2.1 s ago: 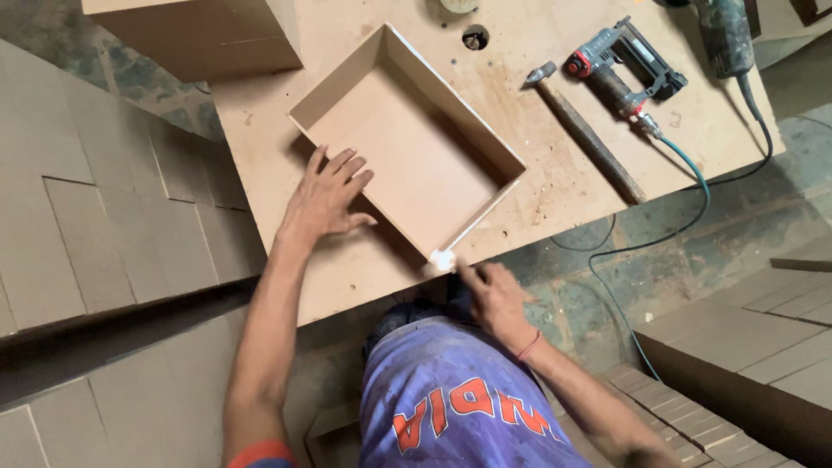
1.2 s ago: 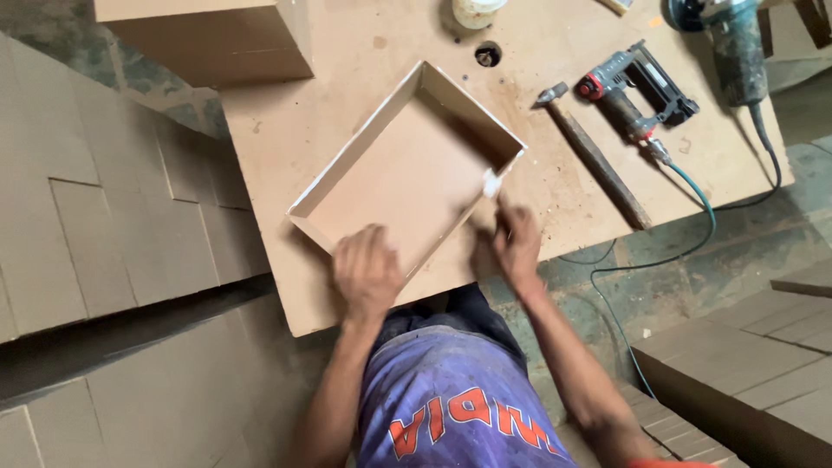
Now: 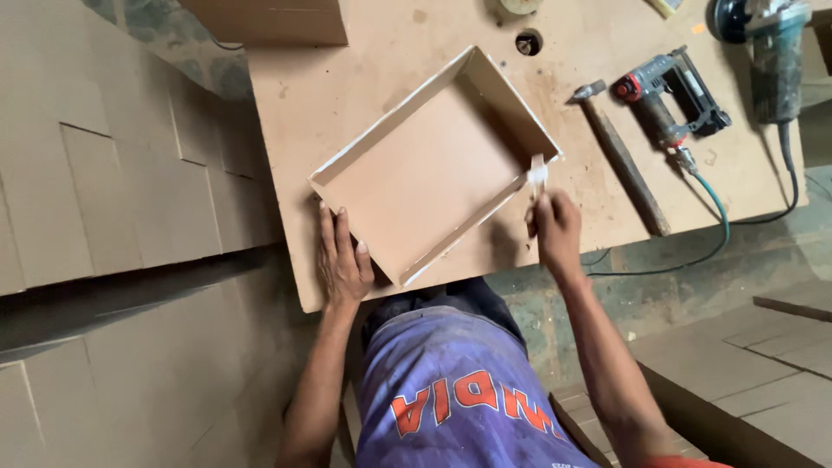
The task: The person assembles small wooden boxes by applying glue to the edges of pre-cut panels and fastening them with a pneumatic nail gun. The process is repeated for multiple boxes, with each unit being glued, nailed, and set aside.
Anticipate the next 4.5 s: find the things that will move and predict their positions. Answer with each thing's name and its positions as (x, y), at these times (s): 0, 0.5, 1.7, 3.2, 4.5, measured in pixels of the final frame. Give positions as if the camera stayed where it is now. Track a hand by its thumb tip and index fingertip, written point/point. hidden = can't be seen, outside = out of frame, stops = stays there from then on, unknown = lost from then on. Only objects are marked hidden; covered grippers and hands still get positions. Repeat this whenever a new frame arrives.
open wooden box: (434, 166) (438, 167) (443, 153) (437, 145) (437, 145)
wooden glue stick: (539, 192) (482, 281) outside (405, 263) (530, 181)
left hand: (362, 243)/(341, 211) (364, 244)/(340, 210) (395, 255)/(365, 207) (296, 255)/(287, 234) (357, 264)/(334, 253)
right hand: (537, 210)/(529, 222) (492, 277)/(485, 270) (578, 1)/(568, 2) (395, 280)/(395, 254) (552, 175)/(525, 165)

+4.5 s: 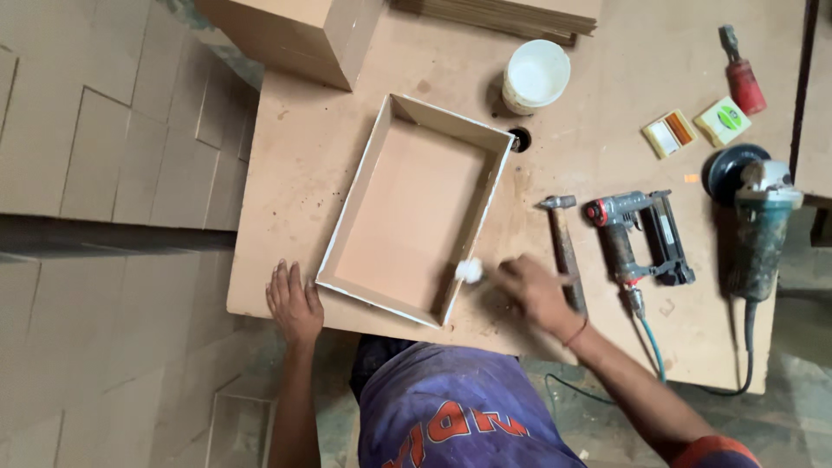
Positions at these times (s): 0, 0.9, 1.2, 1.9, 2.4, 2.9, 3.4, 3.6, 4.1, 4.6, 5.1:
open wooden box: (416, 211) (428, 197) (403, 205) (408, 208) (409, 225) (397, 261) (401, 253) (407, 253) (425, 246) stops
wooden glue stick: (494, 279) (596, 83) stops
flat wooden panel with printed text: (507, 7) (507, 7) (507, 7) outside outside (406, 245) (374, 235) (392, 243) (422, 244) (426, 238) (427, 239)
left hand: (311, 282)/(296, 264) (368, 304)/(366, 286) (284, 256)/(311, 235) (295, 225)/(306, 197) (397, 292)/(412, 276) (363, 259)/(343, 224) (315, 264)/(289, 231) (337, 268)/(294, 230) (359, 271)/(322, 240) (356, 308)/(339, 272) (349, 309)/(336, 282)
right hand: (512, 285)/(490, 265) (536, 94)/(541, 80) (533, 168)/(542, 164) outside outside (509, 148)/(515, 133) (503, 291)/(527, 249) (505, 315)/(528, 265) (521, 311)/(537, 274) (527, 309)/(538, 288) (529, 309)/(537, 291)

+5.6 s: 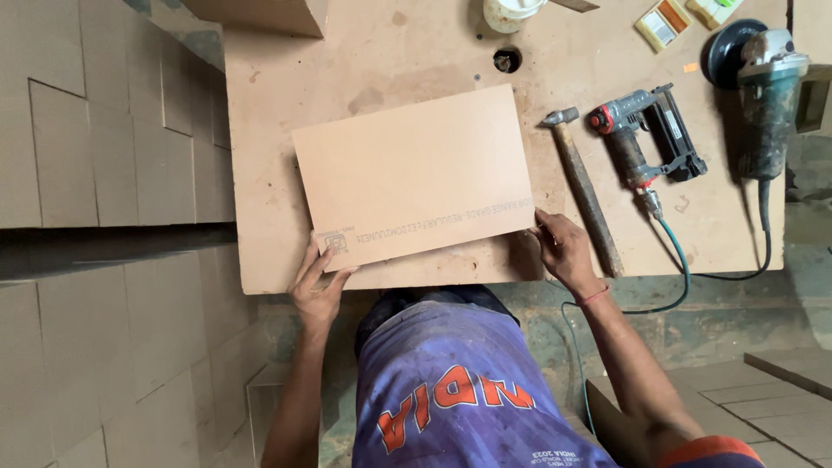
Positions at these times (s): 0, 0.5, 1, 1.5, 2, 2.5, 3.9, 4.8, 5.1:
open wooden box: (413, 183) (413, 183) (416, 183) (418, 183) (414, 189) (397, 173) (389, 170) (383, 171) (381, 172)
flat wooden panel with printed text: (413, 177) (413, 176) (416, 177) (418, 177) (414, 183) (398, 166) (391, 163) (385, 165) (383, 166)
grey and red pneumatic nail gun: (645, 137) (645, 137) (645, 137) (645, 137) (647, 135) (555, 242) (500, 237) (447, 247) (434, 250)
left hand: (351, 268)/(330, 246) (348, 267)/(329, 246) (350, 268)/(331, 247) (350, 270)/(332, 249) (349, 271)/(330, 250) (339, 250)/(321, 230) stops
right hand: (534, 230)/(535, 208) (533, 229)/(536, 211) (538, 230)/(538, 211) (546, 233)/(550, 205) (619, 159)/(658, 122) (579, 230)/(579, 256) (524, 234)/(539, 265) (476, 247)/(497, 276) (468, 250)/(488, 275)

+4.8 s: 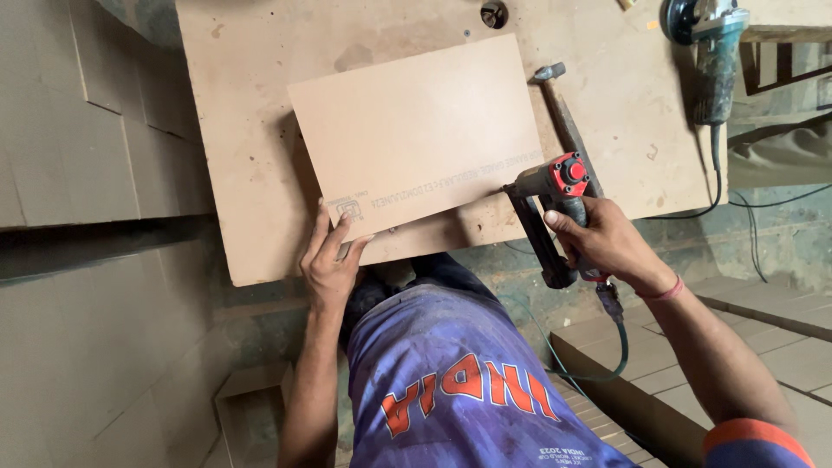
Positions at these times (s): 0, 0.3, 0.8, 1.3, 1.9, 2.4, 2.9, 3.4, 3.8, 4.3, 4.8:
open wooden box: (413, 143) (412, 144) (409, 141) (408, 140) (396, 137) (405, 122) (404, 121) (403, 121) (410, 115) (389, 139) (380, 166)
flat wooden panel with printed text: (416, 135) (414, 137) (411, 135) (414, 134) (405, 130) (411, 117) (411, 115) (409, 116) (410, 110) (388, 138) (379, 163)
grey and red pneumatic nail gun: (555, 216) (544, 220) (497, 228) (457, 240) (436, 245) (387, 252) (388, 251) (468, 221) (555, 186) (645, 165) (645, 120)
left hand: (367, 237)/(346, 216) (369, 238)/(346, 215) (368, 235)/(345, 215) (359, 235)/(345, 217) (351, 228)/(340, 215) (337, 246)/(349, 215) (338, 257)/(348, 211) (363, 224)/(352, 213) (400, 197)/(392, 197) (514, 122)/(483, 59) (497, 112)/(489, 88)
right hand: (546, 214)/(569, 242) (540, 219)/(562, 242) (498, 228)/(521, 247) (464, 239)/(488, 254) (443, 241)/(470, 256) (403, 250)/(436, 262) (401, 248)/(432, 260) (476, 213)/(491, 230) (552, 175)/(557, 197) (621, 168)/(629, 179) (626, 139)/(641, 144)

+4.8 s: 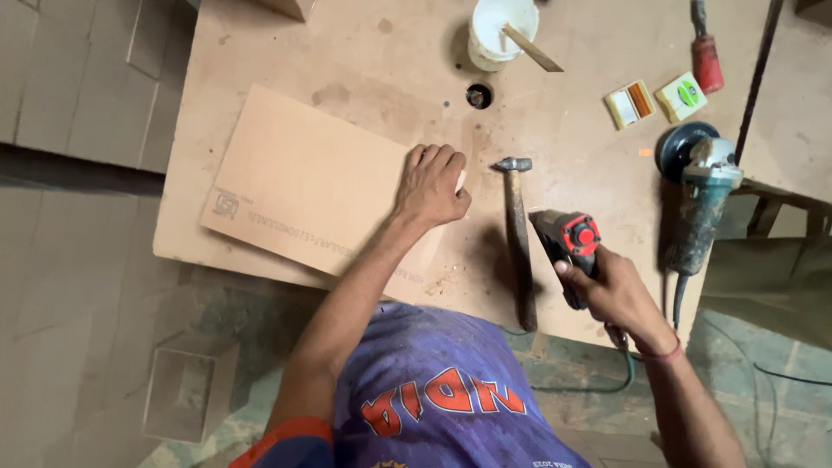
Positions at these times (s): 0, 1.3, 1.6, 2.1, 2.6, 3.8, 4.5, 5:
open wooden box: (331, 192) (329, 186) (324, 190) (326, 179) (326, 171) (324, 170) (329, 171) (331, 176)
flat wooden panel with printed text: (331, 190) (328, 184) (323, 188) (325, 177) (326, 168) (324, 167) (329, 169) (331, 173)
grey and red pneumatic nail gun: (572, 255) (512, 188) (509, 192) (493, 201) (478, 242) (465, 279) (510, 262) (517, 268)
left hand: (460, 192)/(460, 168) (462, 187)/(465, 165) (462, 218)/(441, 163) (440, 245)/(428, 210) (424, 284)/(423, 248) (389, 270)/(396, 251) (422, 284)/(409, 247) (432, 264)/(429, 246)
right hand: (560, 267)/(577, 279) (500, 202)/(537, 201) (497, 206)/(538, 210) (486, 221)/(525, 219) (473, 259)/(509, 258) (458, 300)/(484, 293) (501, 274)/(534, 290) (508, 281)/(523, 295)

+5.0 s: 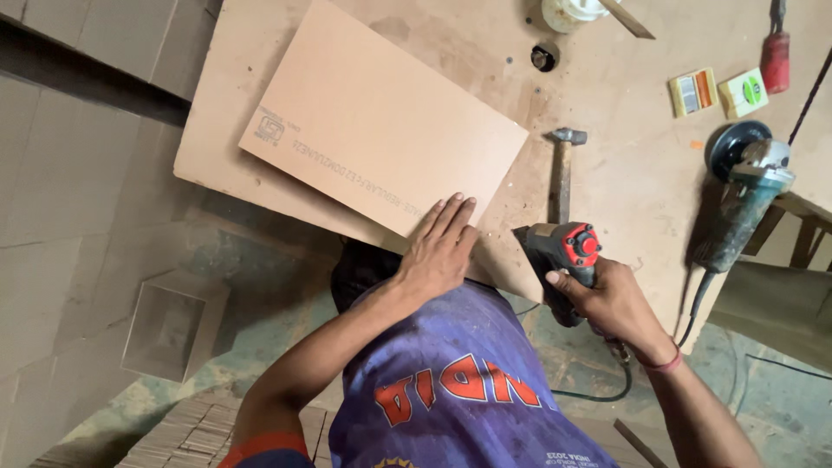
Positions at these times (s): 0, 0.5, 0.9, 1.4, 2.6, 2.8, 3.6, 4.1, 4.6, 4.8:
flat wooden panel with printed text: (383, 130) (381, 123) (381, 121) (380, 122) (373, 131) (368, 130) (379, 132) (376, 147) stops
grey and red pneumatic nail gun: (563, 266) (515, 271) (512, 266) (557, 258) (615, 232) (608, 238) (575, 232) (531, 112) stops
left hand: (467, 247)/(469, 228) (441, 270)/(444, 220) (438, 271)/(443, 216) (457, 267)/(449, 220) (430, 261)/(428, 219) (392, 256)/(416, 207) (459, 119)/(468, 85) (468, 114)/(484, 107) stops
right hand: (553, 277)/(561, 294) (510, 290)/(531, 291) (505, 287)/(526, 284) (549, 272)/(566, 286) (643, 225)/(619, 231) (634, 233)/(607, 235) (569, 222)/(565, 246) (519, 109)/(522, 139) (520, 106)/(517, 135) (518, 104)/(516, 133)

